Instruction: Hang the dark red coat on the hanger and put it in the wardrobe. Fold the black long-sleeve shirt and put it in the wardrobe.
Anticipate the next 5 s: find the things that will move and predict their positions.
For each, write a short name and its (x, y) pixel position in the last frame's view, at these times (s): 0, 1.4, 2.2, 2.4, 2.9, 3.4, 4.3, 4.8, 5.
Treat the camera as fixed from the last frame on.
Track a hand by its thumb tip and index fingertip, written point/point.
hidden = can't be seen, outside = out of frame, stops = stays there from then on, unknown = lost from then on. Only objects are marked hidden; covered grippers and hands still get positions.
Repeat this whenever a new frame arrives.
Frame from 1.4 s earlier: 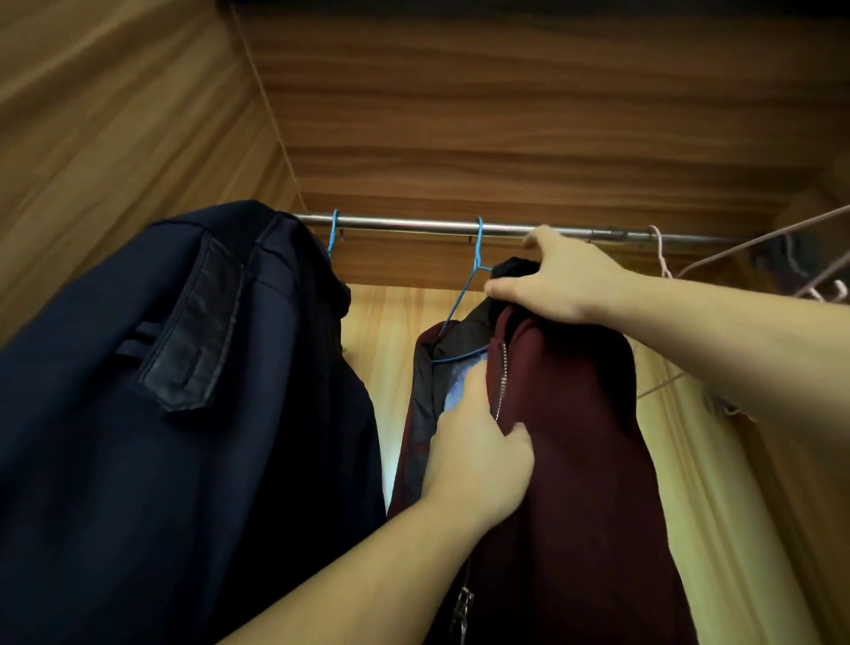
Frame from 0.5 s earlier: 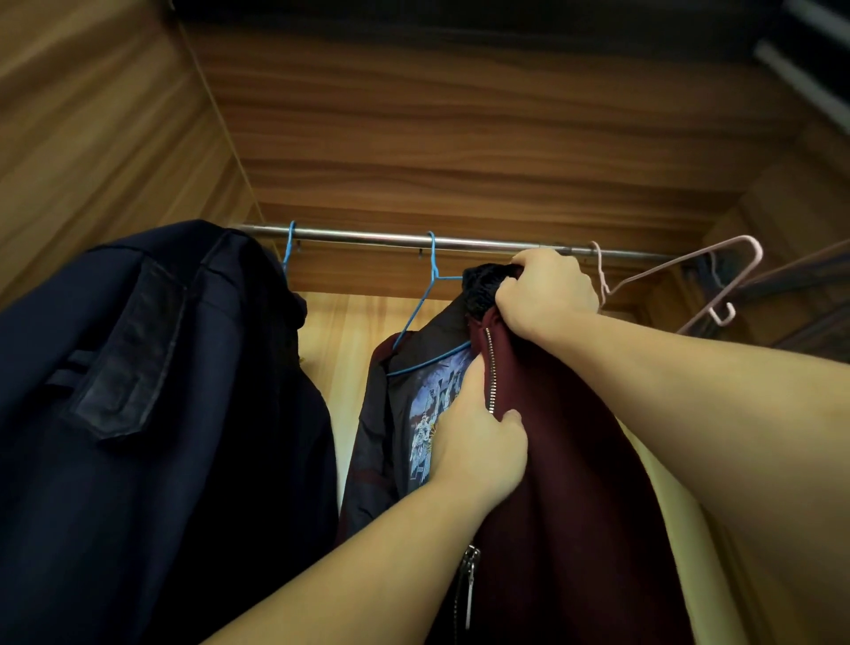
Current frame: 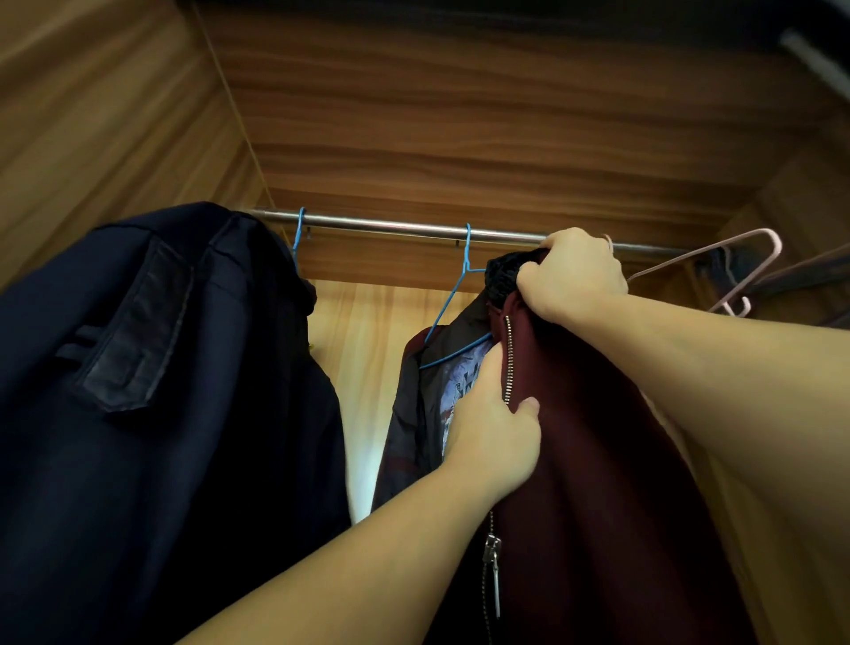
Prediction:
dark red coat: (558, 465) outside outside outside hidden hidden hidden hidden hidden
left hand: (530, 397)/(516, 331) outside unknown
right hand: (539, 268)/(537, 264) outside unknown

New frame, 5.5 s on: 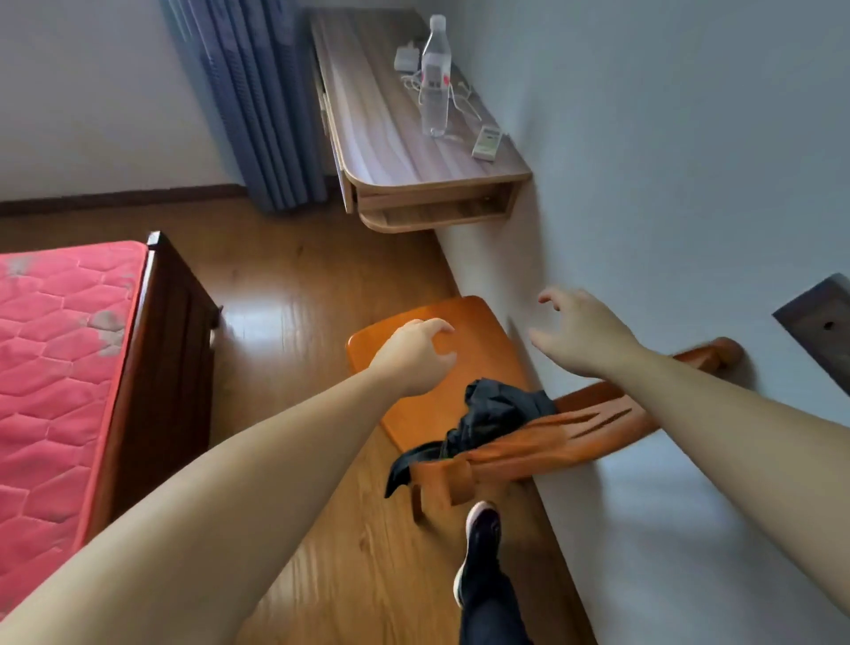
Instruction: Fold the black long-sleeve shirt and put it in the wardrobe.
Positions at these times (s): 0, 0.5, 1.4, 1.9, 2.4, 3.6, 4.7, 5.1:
black long-sleeve shirt: (489, 415) (493, 423) (466, 375) (289, 263) outside outside outside outside
left hand: (456, 345)/(453, 320) (471, 386)/(460, 378) (419, 299)/(425, 299) (162, 187)/(183, 185) unknown
right hand: (529, 327)/(538, 292) (510, 375)/(511, 370) (488, 285)/(479, 291) (302, 159)/(312, 157) outside outside outside unknown

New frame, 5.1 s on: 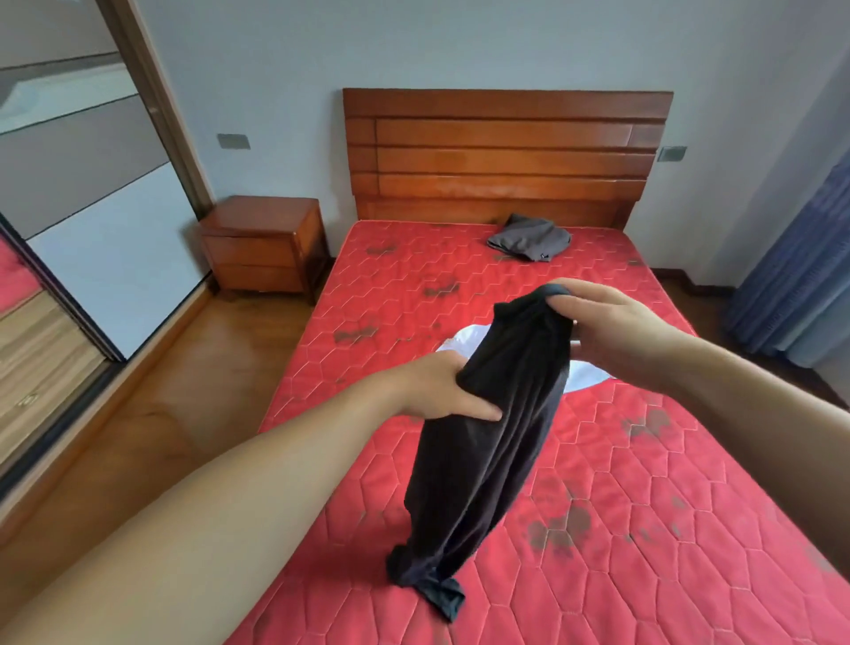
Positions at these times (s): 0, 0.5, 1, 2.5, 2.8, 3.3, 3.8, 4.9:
black long-sleeve shirt: (485, 439) (490, 452) (481, 464) (471, 463) (487, 263) (470, 389) (479, 528) (497, 352)
left hand: (501, 409)/(496, 404) (448, 408)/(434, 411) (450, 394)/(430, 393) (400, 368)/(409, 356) (410, 187)/(423, 166) (395, 439)/(407, 436) outside (396, 289)/(401, 287)
right hand: (541, 306)/(518, 315) (575, 299)/(566, 305) (541, 414)/(548, 417) (550, 387)/(540, 388) (590, 194)/(577, 191) (541, 465)/(540, 468) outside (603, 313)/(594, 320)

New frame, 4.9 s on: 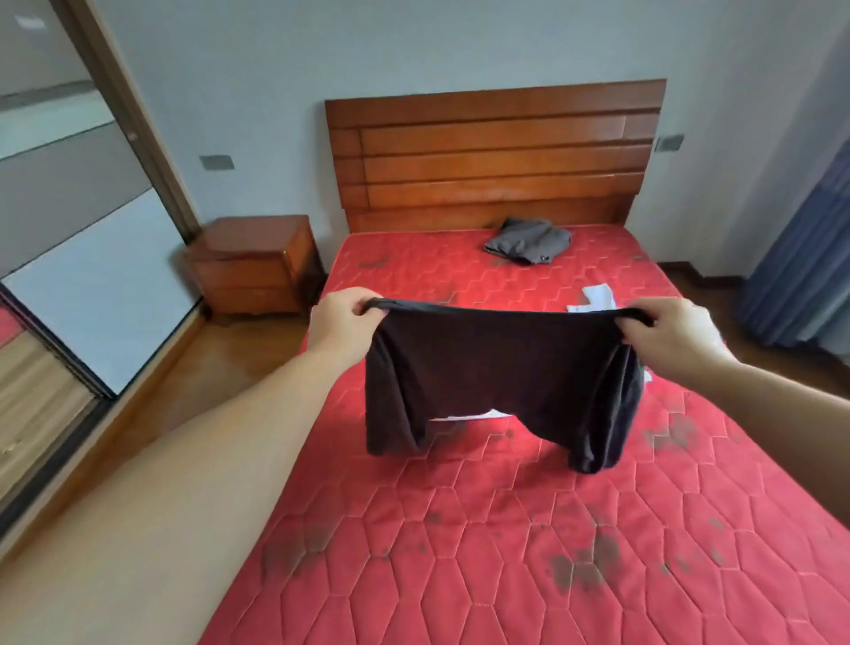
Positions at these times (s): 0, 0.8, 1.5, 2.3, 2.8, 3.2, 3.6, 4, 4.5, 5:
black long-sleeve shirt: (502, 372) (477, 429) (467, 407) (459, 584) (458, 582) (456, 539) (455, 516) (462, 521) (454, 522) (445, 508)
left hand: (379, 308)/(385, 306) (382, 306)/(387, 297) (386, 444)/(379, 445) outside (557, 606)/(539, 583) (543, 519)/(534, 515) (550, 519)/(542, 503) (492, 485)/(493, 480) (364, 468)/(351, 460) (375, 450)/(370, 447)
right hand: (626, 322)/(616, 331) (578, 313)/(570, 320) (574, 463)/(571, 460) outside (551, 554)/(564, 544) (530, 475)/(538, 485) (541, 440)/(545, 442) (518, 446)/(533, 421) (396, 464)/(391, 464) (381, 422)/(376, 423)

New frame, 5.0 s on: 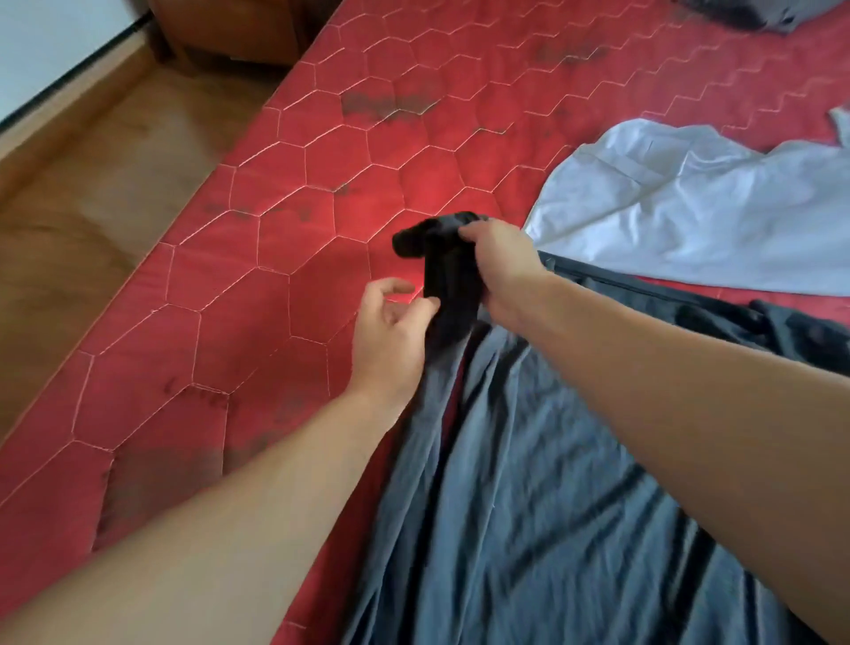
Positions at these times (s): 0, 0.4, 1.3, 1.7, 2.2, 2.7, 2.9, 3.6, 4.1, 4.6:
black long-sleeve shirt: (584, 472) (610, 475) (631, 485) (651, 562) outside outside outside (603, 638) (644, 596) (639, 529)
left hand: (437, 299)/(425, 289) (497, 359)/(474, 386) (465, 350)/(454, 361) (449, 485)/(429, 447) outside/(376, 621) outside outside outside/(418, 590) (837, 617)/(800, 582) outside/(832, 592)
right hand: (460, 239)/(448, 235) (514, 285)/(537, 295) (478, 390)/(472, 350) (495, 581)/(467, 513) outside outside outside (703, 625)/outside outside (849, 380)/(841, 403)

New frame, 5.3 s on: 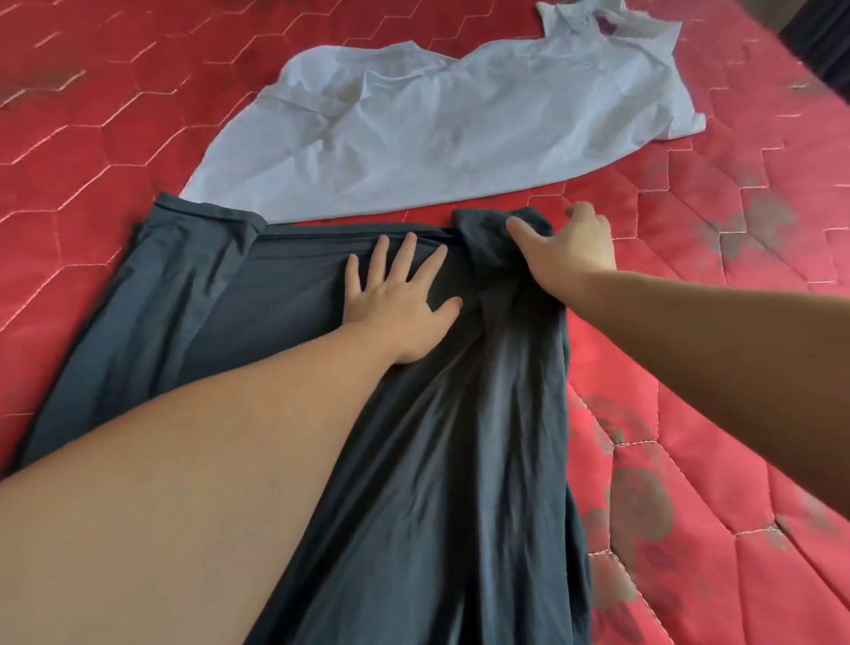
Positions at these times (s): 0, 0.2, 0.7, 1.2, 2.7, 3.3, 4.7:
black long-sleeve shirt: (359, 426) (374, 431) (370, 426) (392, 428) outside outside outside
left hand: (459, 295)/(441, 243) (468, 262)/(449, 240) (433, 237)/(441, 249) (479, 230)/(487, 238) outside outside unknown
right hand: (518, 223)/(551, 224) (525, 208)/(518, 206) (519, 202)/(517, 224) (491, 150)/(494, 162) outside outside unknown

